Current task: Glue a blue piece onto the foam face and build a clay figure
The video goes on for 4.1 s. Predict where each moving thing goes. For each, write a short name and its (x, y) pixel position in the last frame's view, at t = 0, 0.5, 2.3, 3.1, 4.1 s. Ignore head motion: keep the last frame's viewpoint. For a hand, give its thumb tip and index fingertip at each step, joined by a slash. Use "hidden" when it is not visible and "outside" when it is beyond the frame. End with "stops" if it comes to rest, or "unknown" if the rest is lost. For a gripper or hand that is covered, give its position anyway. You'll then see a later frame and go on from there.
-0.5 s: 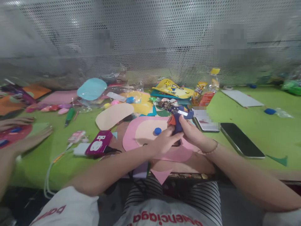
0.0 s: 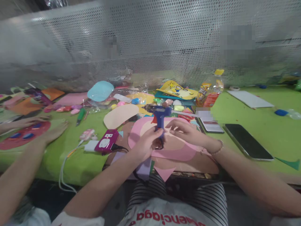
dark blue glue gun: (160, 116) (98, 121) (118, 118) (115, 119) (115, 119)
beige foam oval: (121, 116) (121, 116) (164, 113) (167, 110) (166, 114)
pink and beige foam face: (162, 139) (162, 139) (162, 139) (166, 141) (168, 150)
left hand: (165, 129)/(166, 132) (109, 133)/(108, 139) (122, 122)/(115, 123) (185, 178)/(179, 152) (177, 175)/(184, 164)
right hand: (171, 132)/(166, 130) (148, 121)/(138, 118) (175, 125)/(173, 126) (180, 119)/(173, 118) (175, 128)/(179, 130)

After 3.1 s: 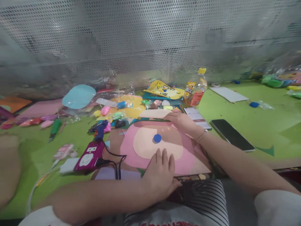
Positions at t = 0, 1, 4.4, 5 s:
pink and beige foam face: (158, 145) (162, 155) (159, 146) (159, 146)
left hand: (181, 183)/(172, 155) (172, 183)/(178, 169) unknown
right hand: (170, 121)/(162, 120) (166, 130)/(170, 132) (160, 129)/(151, 120) (159, 125)/(157, 125)

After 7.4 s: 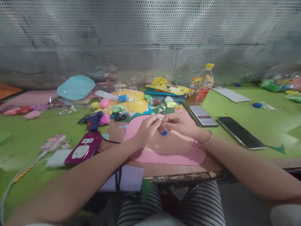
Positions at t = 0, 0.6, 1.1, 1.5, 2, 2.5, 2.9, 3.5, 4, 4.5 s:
small clear plastic clay bag: (162, 126) (165, 121) (160, 119) (164, 126) (164, 126) (163, 125) (162, 127) (165, 126) (163, 126) (164, 122)
left hand: (162, 119)/(161, 126) (159, 122)/(154, 129) (162, 123)/(158, 121) (166, 131)/(159, 129) (167, 130)/(159, 129) (165, 129)/(158, 128) (160, 129)/(155, 129) (166, 130)/(158, 129) (159, 129)/(159, 128) (165, 124)/(159, 126)
right hand: (162, 126)/(164, 130) (168, 118)/(170, 121) (165, 120)/(157, 122) (162, 128)/(160, 130) (162, 129)/(161, 132) (163, 127)/(162, 130) (161, 128)/(160, 133) (163, 128)/(160, 128) (160, 128)/(161, 130) (165, 122)/(164, 123)

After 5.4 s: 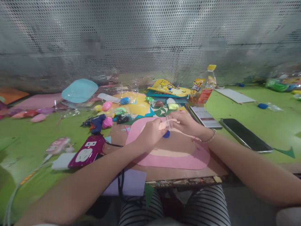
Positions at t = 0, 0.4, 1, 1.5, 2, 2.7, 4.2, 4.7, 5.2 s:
small clear plastic clay bag: (168, 124) (164, 123) (166, 128) (163, 130) (164, 126) (164, 128) (167, 124) stops
left hand: (165, 129)/(162, 129) (165, 130)/(161, 126) (164, 130)/(160, 128) (159, 130)/(160, 130) (162, 129)/(160, 129) (161, 131)/(161, 130) (167, 129)/(164, 130) stops
right hand: (169, 122)/(171, 125) (176, 111)/(172, 108) (168, 128)/(165, 128) (164, 129)/(162, 131) (170, 122)/(165, 122) (166, 129)/(162, 128) (169, 125)/(168, 127) (168, 128)/(166, 128) (169, 126)/(170, 128)

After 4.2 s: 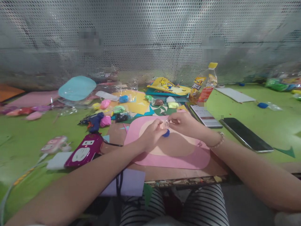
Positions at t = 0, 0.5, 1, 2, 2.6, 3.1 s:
small clear plastic clay bag: (167, 123) (167, 124) (167, 125) (169, 126) (164, 117) (167, 122)
left hand: (167, 128)/(163, 129) (166, 125)/(163, 127) (167, 126)/(163, 129) (166, 126)/(167, 127) (162, 121)/(161, 123) (166, 125)/(165, 125)
right hand: (168, 124)/(168, 126) (168, 127)/(166, 126) (169, 125)/(170, 126) (170, 129)/(173, 130) (171, 114)/(171, 112) (164, 124)/(172, 128)

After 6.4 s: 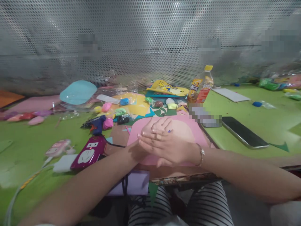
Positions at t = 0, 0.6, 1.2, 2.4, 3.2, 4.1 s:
left hand: (152, 122)/(164, 120) (155, 117)/(170, 120) (156, 121)/(162, 114) (161, 121)/(159, 116) (166, 121)/(170, 124) (166, 123)/(164, 129)
right hand: (158, 155)/(144, 130) (158, 134)/(155, 112) (155, 139)/(147, 119) (180, 107)/(176, 105) (170, 114)/(168, 114) (170, 121)/(168, 121)

